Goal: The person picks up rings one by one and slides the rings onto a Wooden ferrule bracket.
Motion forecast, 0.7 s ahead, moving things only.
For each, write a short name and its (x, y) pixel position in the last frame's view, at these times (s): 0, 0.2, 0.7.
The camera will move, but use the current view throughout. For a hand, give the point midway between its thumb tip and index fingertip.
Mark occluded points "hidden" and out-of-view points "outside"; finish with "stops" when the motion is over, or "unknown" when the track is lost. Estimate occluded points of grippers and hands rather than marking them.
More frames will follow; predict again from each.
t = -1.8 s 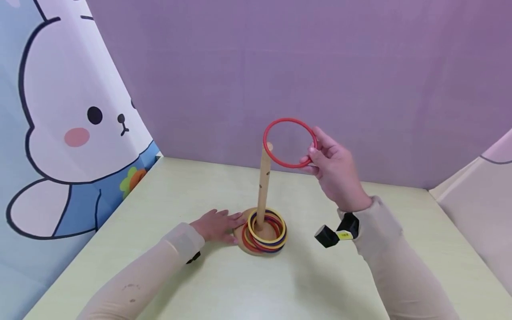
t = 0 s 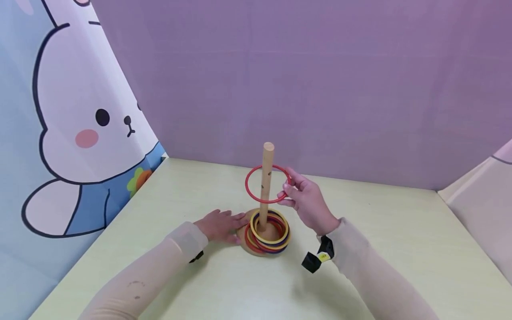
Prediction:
red plastic ring: (268, 184) (268, 192) (269, 214)
right hand: (282, 176) (282, 185) (281, 204)

